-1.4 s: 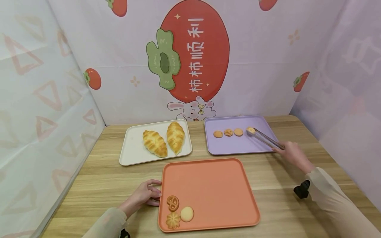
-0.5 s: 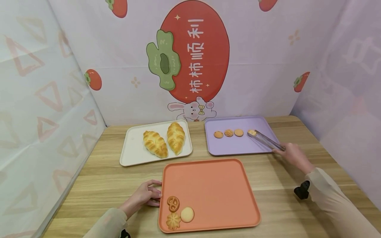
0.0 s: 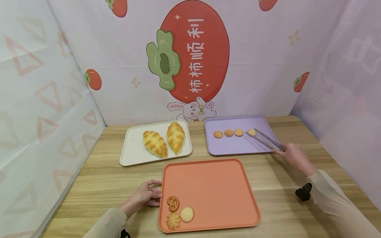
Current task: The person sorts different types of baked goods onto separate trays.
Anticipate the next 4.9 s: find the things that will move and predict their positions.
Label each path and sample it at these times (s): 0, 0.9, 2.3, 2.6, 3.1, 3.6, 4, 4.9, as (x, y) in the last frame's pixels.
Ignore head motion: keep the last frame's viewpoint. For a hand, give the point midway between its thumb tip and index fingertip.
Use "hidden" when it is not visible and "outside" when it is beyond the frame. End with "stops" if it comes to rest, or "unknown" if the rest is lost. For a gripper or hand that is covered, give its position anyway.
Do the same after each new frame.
metal tongs: (268, 141) (257, 145) (233, 162) (228, 169) (224, 178) (221, 186) (218, 193) (214, 199)
right hand: (277, 147) (267, 156) (242, 170) (238, 172) (234, 180) (231, 187) (228, 193) (223, 199)

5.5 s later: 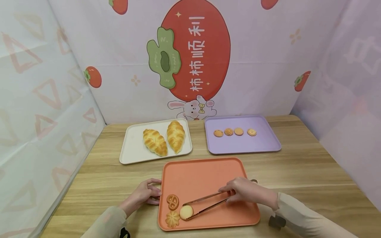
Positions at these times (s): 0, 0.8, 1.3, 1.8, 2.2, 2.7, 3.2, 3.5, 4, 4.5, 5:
metal tongs: (213, 200) (214, 193) (216, 186) (221, 177) (227, 168) (236, 156) (242, 149) (244, 147) (247, 147) stops
pale plain round cookie: (186, 212) (187, 201) (189, 190) (192, 177) (198, 165) (209, 150) (218, 143) (221, 141) (225, 140) stops
right hand: (222, 200) (225, 193) (227, 187) (230, 180) (235, 172) (243, 161) (250, 154) (252, 153) (255, 153) stops

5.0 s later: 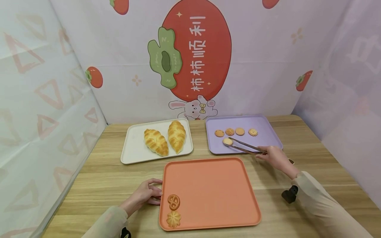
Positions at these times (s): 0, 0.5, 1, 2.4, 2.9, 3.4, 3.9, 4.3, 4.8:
metal tongs: (249, 147) (249, 148) (244, 150) (217, 177) (209, 183) (205, 188) (201, 189) stops
right hand: (258, 153) (257, 156) (253, 156) (226, 179) (218, 184) (214, 187) (210, 189) stops

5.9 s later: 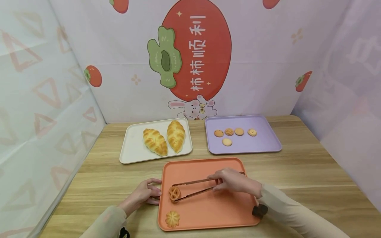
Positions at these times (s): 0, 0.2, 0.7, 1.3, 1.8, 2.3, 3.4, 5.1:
metal tongs: (202, 186) (205, 184) (210, 177) (221, 168) (234, 160) (246, 153) (260, 148) (262, 148)
brown pretzel-shaped cookie: (174, 194) (176, 189) (182, 179) (193, 166) (207, 154) (219, 146) (236, 139) (239, 141)
right hand: (210, 187) (212, 184) (218, 179) (229, 171) (243, 165) (255, 159) (268, 154) (270, 155)

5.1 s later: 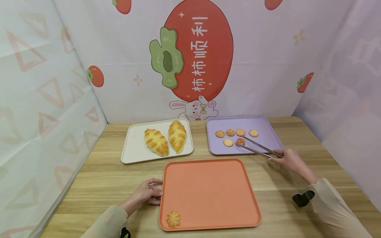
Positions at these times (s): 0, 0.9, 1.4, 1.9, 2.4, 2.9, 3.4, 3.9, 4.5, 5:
metal tongs: (263, 149) (252, 152) (240, 159) (232, 165) (225, 172) (219, 181) (214, 189) (210, 194) (205, 198) (202, 200)
right hand: (271, 156) (261, 157) (250, 164) (242, 169) (236, 175) (229, 183) (224, 189) (220, 194) (214, 196) (212, 196)

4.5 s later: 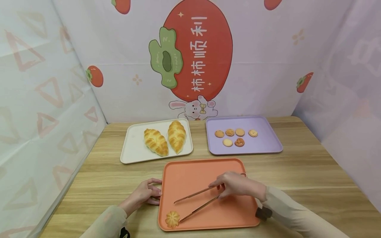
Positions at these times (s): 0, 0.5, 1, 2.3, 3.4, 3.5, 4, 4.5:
metal tongs: (204, 198) (201, 200) (199, 201) (202, 195) (216, 176) (218, 175) (228, 167) (242, 158)
golden flower-shaped cookie: (173, 219) (173, 219) (170, 219) (173, 208) (187, 179) (188, 176) (198, 164) (213, 151)
right hand: (214, 196) (211, 196) (208, 197) (212, 194) (227, 179) (229, 178) (239, 171) (254, 163)

